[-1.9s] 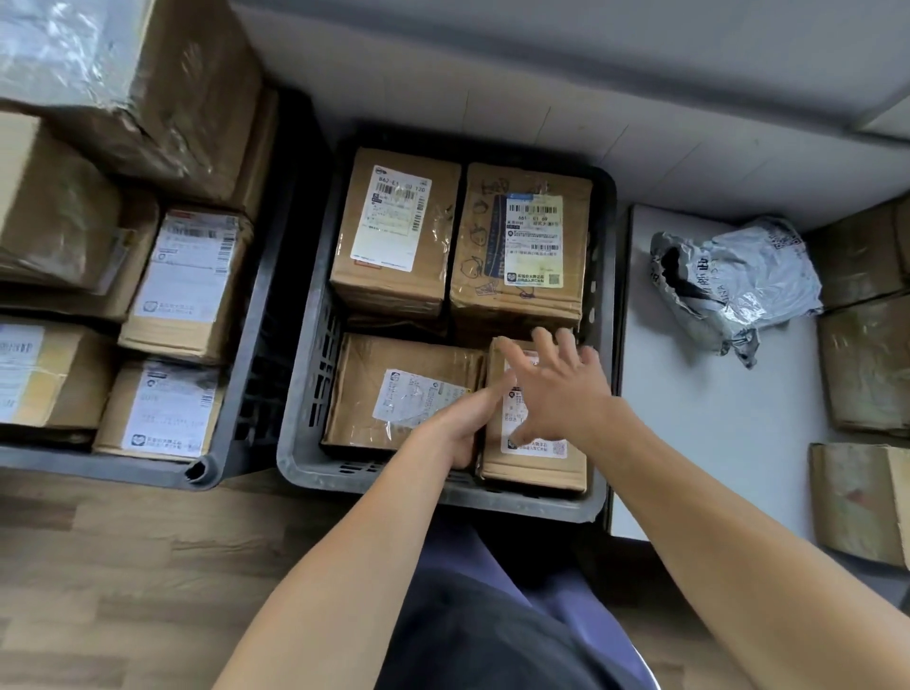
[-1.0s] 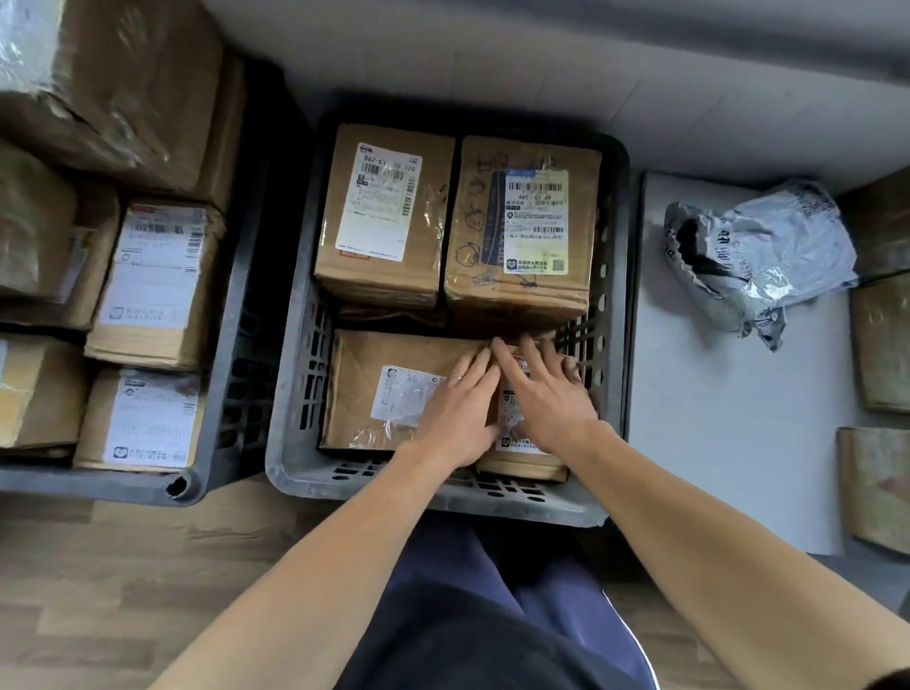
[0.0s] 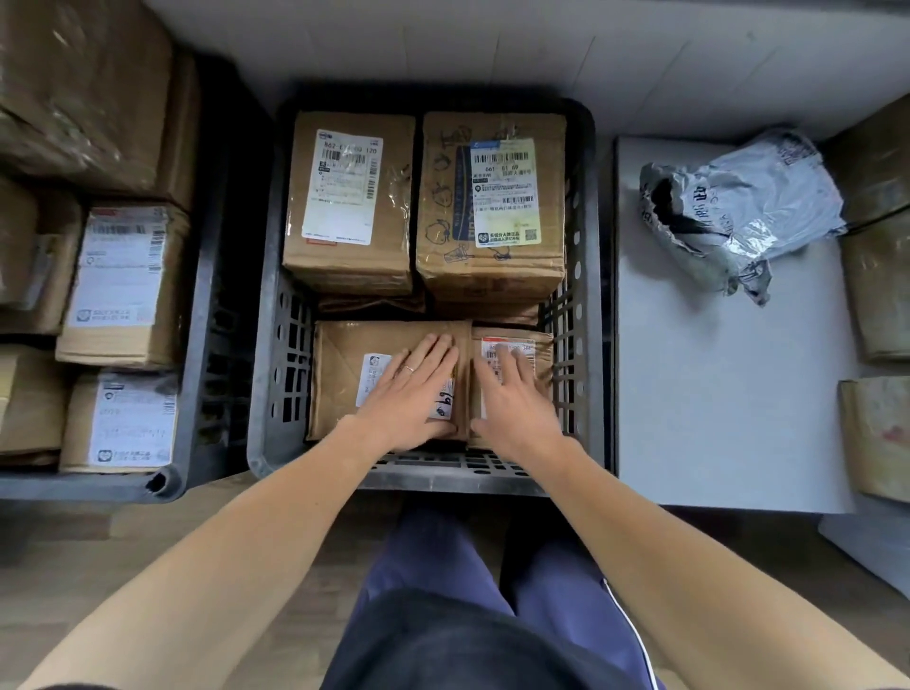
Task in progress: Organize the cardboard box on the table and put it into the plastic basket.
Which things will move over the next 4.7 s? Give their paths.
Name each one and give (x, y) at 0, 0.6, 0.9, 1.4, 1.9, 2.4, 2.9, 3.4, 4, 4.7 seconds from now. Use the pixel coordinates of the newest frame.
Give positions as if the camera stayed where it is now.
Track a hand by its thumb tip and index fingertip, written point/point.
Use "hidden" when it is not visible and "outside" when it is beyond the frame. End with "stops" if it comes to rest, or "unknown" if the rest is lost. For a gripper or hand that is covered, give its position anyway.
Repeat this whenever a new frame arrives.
large cardboard box with shiny clear tape: (880, 289) (880, 289) (880, 289) (880, 289) (880, 289) outside outside outside (721, 356) (853, 277)
cardboard box with yellow handwritten label: (877, 437) (877, 437) (877, 437) (877, 437) (877, 437) (877, 437) (877, 437) (877, 437) (877, 437) outside
left hand: (457, 420)/(453, 340) (436, 416)/(449, 345) (441, 416)/(452, 342) (687, 356)/(700, 336) outside outside outside outside (769, 437)/(701, 421) (864, 309)/(769, 298)
right hand: (477, 421)/(481, 356) (465, 439)/(469, 427) (464, 442)/(469, 436) (702, 387)/(687, 343) outside outside outside outside (883, 473)/outside outside

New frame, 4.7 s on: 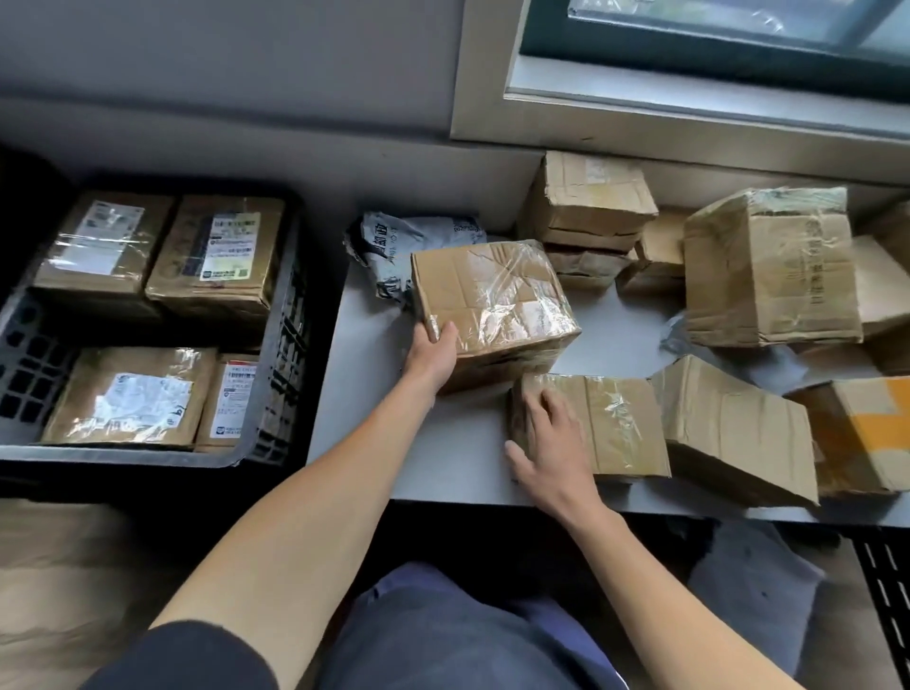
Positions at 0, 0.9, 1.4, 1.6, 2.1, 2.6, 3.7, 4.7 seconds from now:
cardboard box with yellow handwritten label: (593, 425) (485, 437) (505, 437) (497, 431) (482, 419) (482, 416) (489, 413) (545, 440)
left hand: (448, 318)/(416, 320) (453, 434)/(443, 431) (428, 407)/(431, 441) (427, 413)/(437, 431) (466, 406)/(439, 405) (401, 395)/(418, 415) (420, 414)/(429, 429) (488, 432)/(506, 403)
right hand: (510, 444)/(528, 391) (561, 442)/(560, 406) (586, 420)/(596, 436) (575, 421)/(581, 434) (572, 428)/(560, 448) (557, 391)/(531, 414) (566, 423)/(547, 435) (621, 425)/(590, 435)

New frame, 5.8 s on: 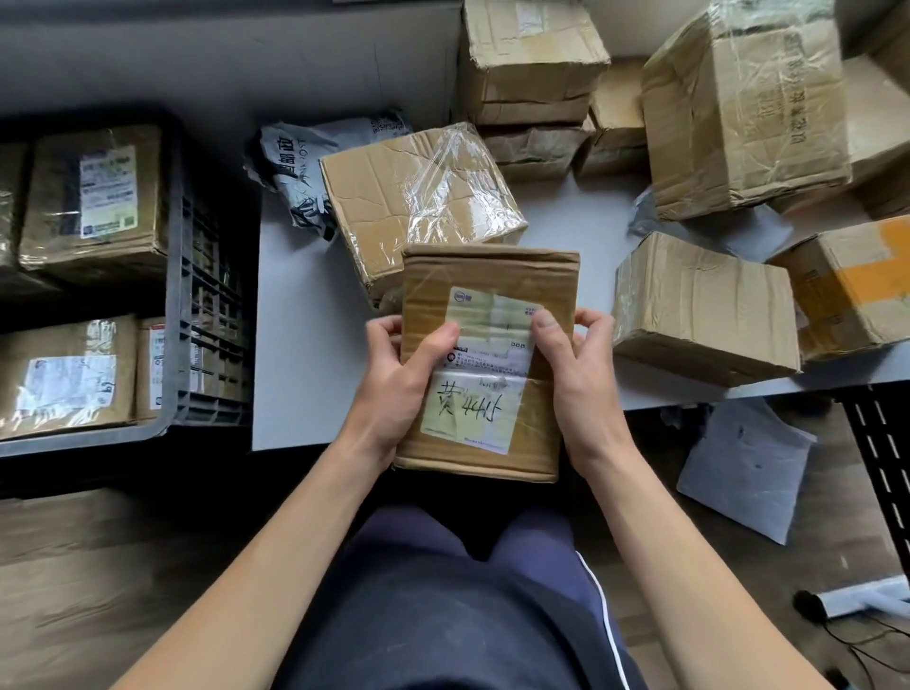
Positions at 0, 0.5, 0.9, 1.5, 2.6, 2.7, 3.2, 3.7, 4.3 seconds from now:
cardboard box with yellow handwritten label: (486, 363) (497, 305) (480, 324) (477, 334) (523, 271) (532, 264) (397, 237) (103, 280) (134, 347)
left hand: (458, 326)/(420, 324) (410, 253)/(378, 180) (435, 274)/(362, 201) (446, 327)/(365, 213) (539, 239)/(441, 132) (543, 231)/(434, 100) (348, 218)/(317, 182) outside/(14, 280) (76, 338)/(105, 342)
right hand: (539, 310)/(559, 312) (612, 230)/(593, 228) (549, 231)/(571, 246) (562, 261)/(551, 254) (614, 190)/(579, 206) (630, 179)/(589, 198) (438, 132)/(452, 172) (73, 243)/(117, 242) (94, 348)/(108, 290)

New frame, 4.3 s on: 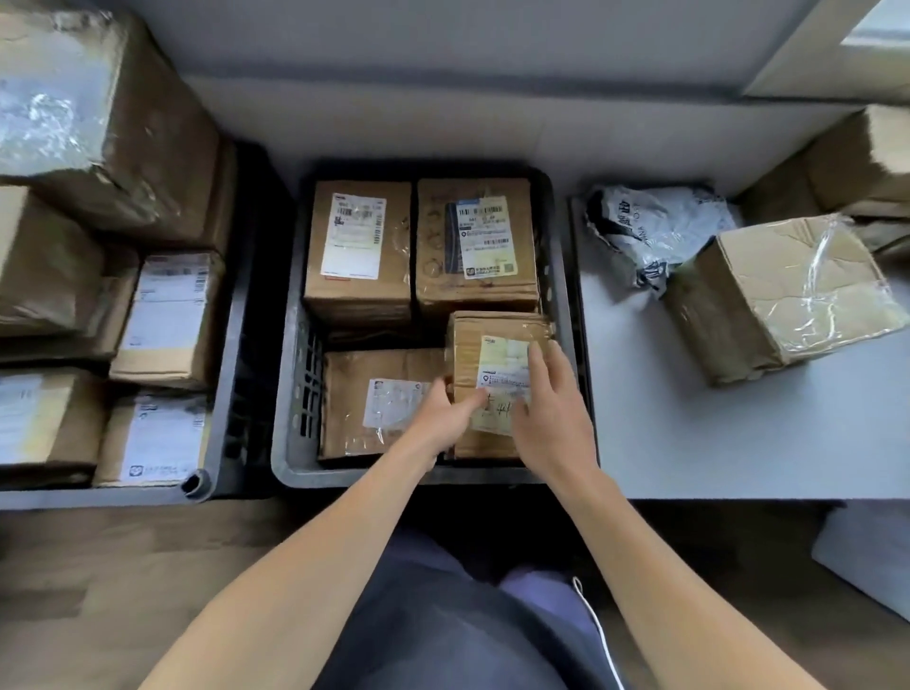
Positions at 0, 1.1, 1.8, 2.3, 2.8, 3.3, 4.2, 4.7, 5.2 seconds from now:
wrinkled cardboard box with white barcode label: outside outside outside outside outside outside (908, 412) outside (905, 393)
left hand: (495, 378)/(469, 376) (501, 383)/(481, 381) (600, 358)/(589, 324) outside outside outside outside outside outside
right hand: (524, 391)/(535, 338) (479, 423)/(482, 370) (621, 385)/(621, 348) outside outside outside outside outside outside

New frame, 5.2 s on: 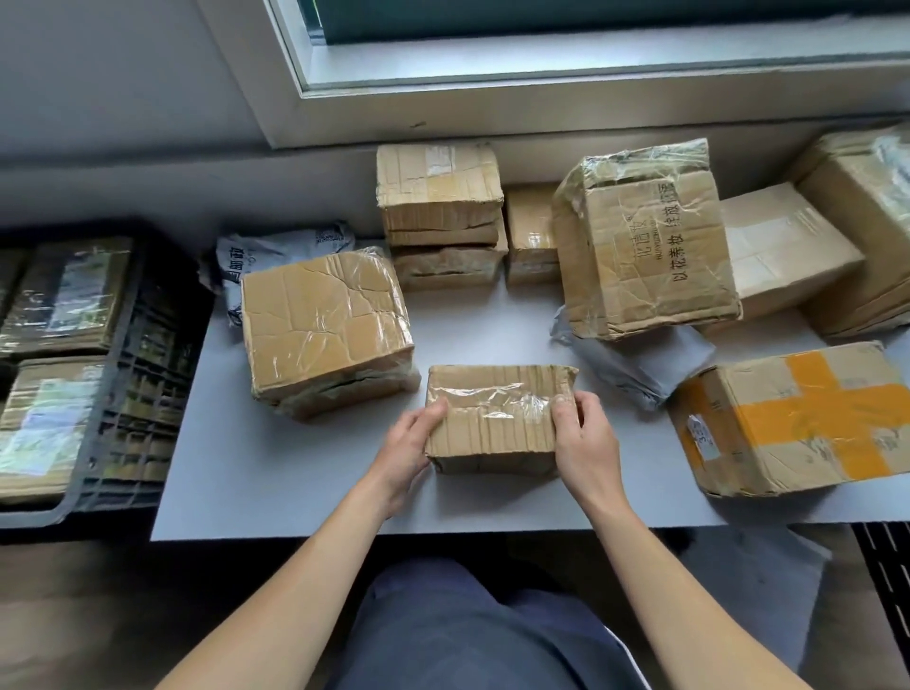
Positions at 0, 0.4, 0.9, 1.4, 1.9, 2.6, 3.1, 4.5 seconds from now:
wrinkled cardboard box with white barcode label: (498, 417) (489, 397) (516, 406) (518, 405) (501, 427) (512, 414) (500, 421) (500, 383)
left hand: (446, 394)/(450, 410) (445, 387)/(446, 403) (425, 382)/(454, 409) (459, 403)/(441, 405) (420, 442)/(434, 445) (441, 407)/(461, 425) (458, 433)/(456, 434) (465, 419)/(434, 389)
right hand: (562, 395)/(554, 397) (574, 400)/(553, 413) (583, 370)/(554, 382) (588, 384)/(565, 383) (577, 396)/(551, 403) (541, 447)/(540, 449) (544, 429)/(527, 423) (541, 420)/(545, 378)

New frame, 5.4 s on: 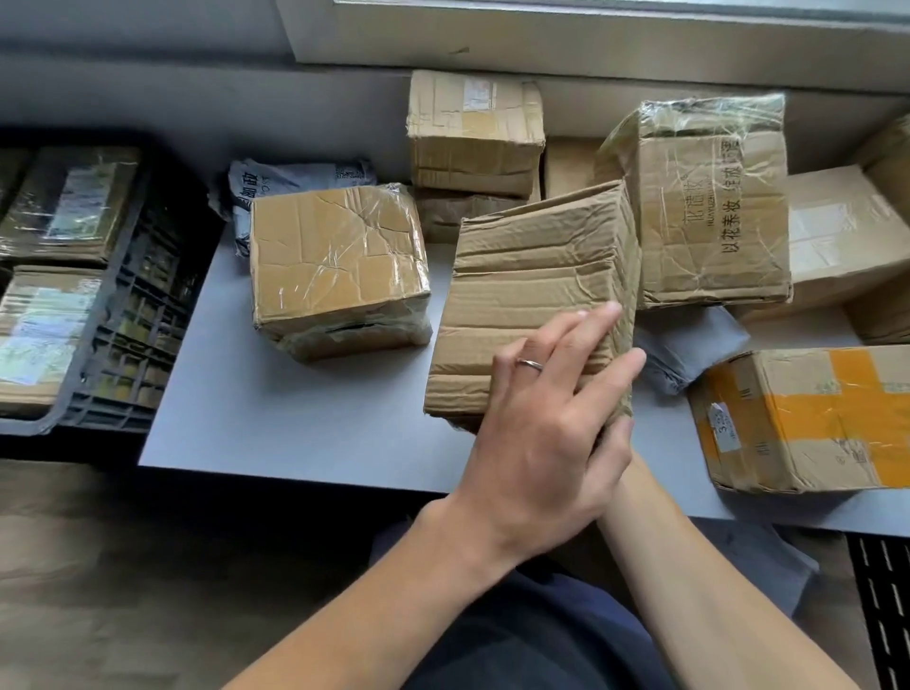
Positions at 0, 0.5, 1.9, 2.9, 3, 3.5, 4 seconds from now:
wrinkled cardboard box with white barcode label: (533, 302) (535, 330) (451, 311) outside (3, 202) outside outside
left hand: (614, 413)/(627, 351) (481, 310)/(461, 323) (379, 313)/(364, 293) outside outside/(3, 203) outside outside
right hand: (613, 371)/(583, 331) (571, 343)/(590, 323) (525, 325)/(542, 271) outside (26, 206)/(85, 155) outside/(70, 233) outside

